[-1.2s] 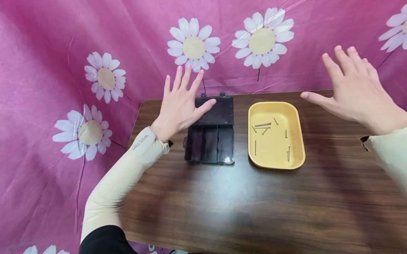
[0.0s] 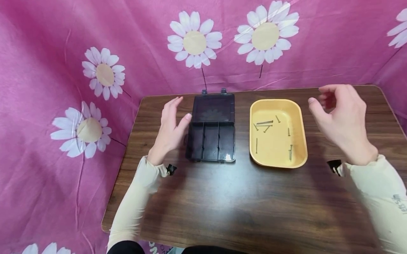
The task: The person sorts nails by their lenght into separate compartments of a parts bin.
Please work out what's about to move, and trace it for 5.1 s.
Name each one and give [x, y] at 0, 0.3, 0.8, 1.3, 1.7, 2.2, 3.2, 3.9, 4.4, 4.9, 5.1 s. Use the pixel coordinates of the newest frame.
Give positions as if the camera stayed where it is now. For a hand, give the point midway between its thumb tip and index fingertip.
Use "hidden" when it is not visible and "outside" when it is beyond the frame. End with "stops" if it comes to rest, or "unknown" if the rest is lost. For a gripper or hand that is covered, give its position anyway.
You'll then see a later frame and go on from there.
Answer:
long dark nail: [257, 145] [257, 145] [257, 145] [257, 145] [255, 144] [260, 143] [260, 145] [266, 142] [272, 140] stops
left hand: [189, 105] [180, 121] [186, 140] [190, 140] stops
right hand: [324, 93] [299, 114] [274, 137] [266, 142] [263, 145] [269, 144] [271, 151] [274, 145] [279, 142] stops

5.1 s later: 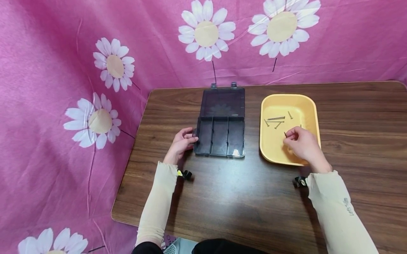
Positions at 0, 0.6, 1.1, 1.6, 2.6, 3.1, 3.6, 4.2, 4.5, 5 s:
long dark nail: [286, 136] [289, 130] [282, 127] [265, 127] [229, 137] [227, 138] [225, 140] [225, 140] [225, 139] [217, 141]
right hand: [294, 138] [294, 131] [288, 124] [271, 123] [234, 134] stops

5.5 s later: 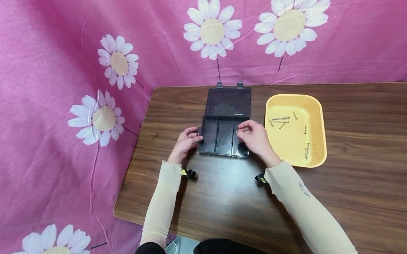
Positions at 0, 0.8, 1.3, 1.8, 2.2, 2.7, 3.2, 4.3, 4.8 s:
right hand: [243, 130] [284, 100] [294, 107] [289, 120] [288, 122] [288, 125] [289, 127] stops

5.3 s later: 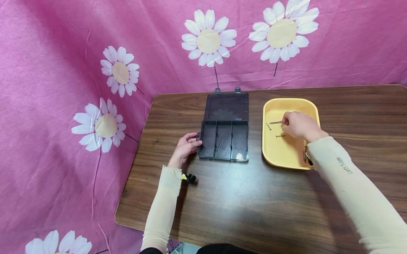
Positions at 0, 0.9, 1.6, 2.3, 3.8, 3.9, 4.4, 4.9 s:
long dark nail: [285, 122] [293, 116] [294, 113] [292, 107] [255, 123] [251, 125] [236, 136] [230, 141]
right hand: [291, 125] [295, 115] [295, 111] [292, 107] [258, 122] [254, 124] [239, 133] [234, 137]

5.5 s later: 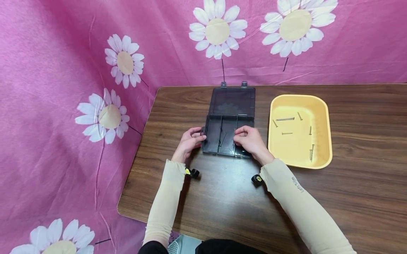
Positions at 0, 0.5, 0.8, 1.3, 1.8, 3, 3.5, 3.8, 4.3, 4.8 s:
right hand: [239, 136] [240, 136] [241, 136] [245, 132] [262, 118] [292, 113] [293, 120] [292, 121] [292, 124] [292, 128]

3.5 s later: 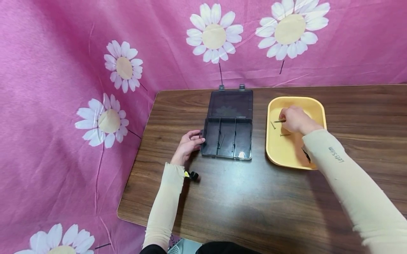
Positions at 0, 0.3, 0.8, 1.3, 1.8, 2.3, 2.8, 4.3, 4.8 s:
long dark nail: [282, 121] [282, 121] [282, 125] [283, 127] [283, 127] [283, 128] [285, 127] [291, 118] [291, 114]
right hand: [290, 121] [289, 122] [289, 126] [289, 130] [289, 131] [290, 132] [291, 132] [299, 118] [298, 117]

